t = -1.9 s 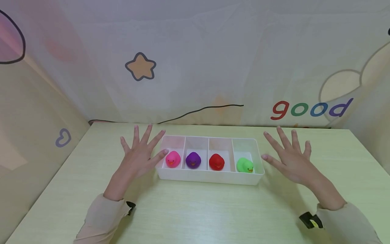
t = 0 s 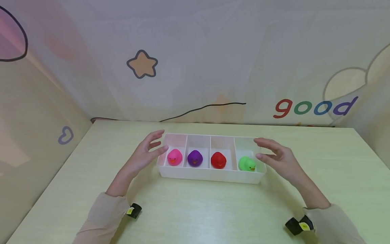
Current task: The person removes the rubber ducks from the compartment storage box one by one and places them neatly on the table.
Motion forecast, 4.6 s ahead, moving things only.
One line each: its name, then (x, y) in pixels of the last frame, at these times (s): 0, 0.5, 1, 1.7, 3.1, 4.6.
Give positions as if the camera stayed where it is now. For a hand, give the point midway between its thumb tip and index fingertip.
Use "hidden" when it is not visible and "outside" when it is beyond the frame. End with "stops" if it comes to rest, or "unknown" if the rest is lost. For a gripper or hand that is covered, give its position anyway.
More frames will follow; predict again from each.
green rubber duck: (247, 164) (247, 164) (247, 164) (247, 164) (251, 149) (295, 138)
left hand: (170, 138) (172, 142) (173, 145) stops
right hand: (254, 145) (246, 156) (245, 160) (246, 164) (251, 148) (293, 135)

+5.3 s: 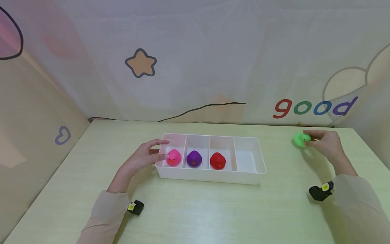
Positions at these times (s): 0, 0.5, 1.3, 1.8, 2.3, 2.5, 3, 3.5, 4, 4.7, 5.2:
right hand: (298, 137) (299, 137) (299, 132) (290, 131) (268, 137) (260, 140) (243, 146) (230, 152) (221, 155) (217, 160) (217, 158)

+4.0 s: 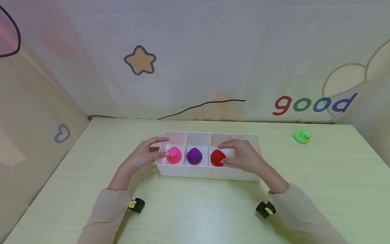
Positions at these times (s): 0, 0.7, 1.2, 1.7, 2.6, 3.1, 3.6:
red rubber duck: (218, 158) (218, 158) (218, 157) (221, 152) (235, 143) (250, 139) (268, 135)
right hand: (221, 152) (217, 157) (217, 155) (221, 151) (238, 141) (252, 137) (268, 134)

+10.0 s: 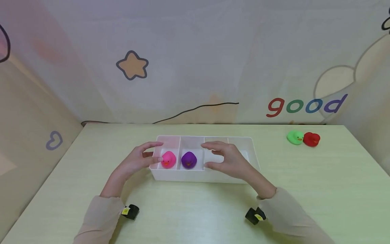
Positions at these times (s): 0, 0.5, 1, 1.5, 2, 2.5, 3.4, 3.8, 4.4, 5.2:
purple rubber duck: (189, 160) (189, 160) (189, 160) (189, 160) (188, 160) (188, 157) (197, 150) (209, 146) (227, 146) (266, 138)
right hand: (206, 153) (196, 153) (191, 154) (189, 156) (188, 158) (189, 156) (199, 148) (211, 146) (229, 145) (264, 136)

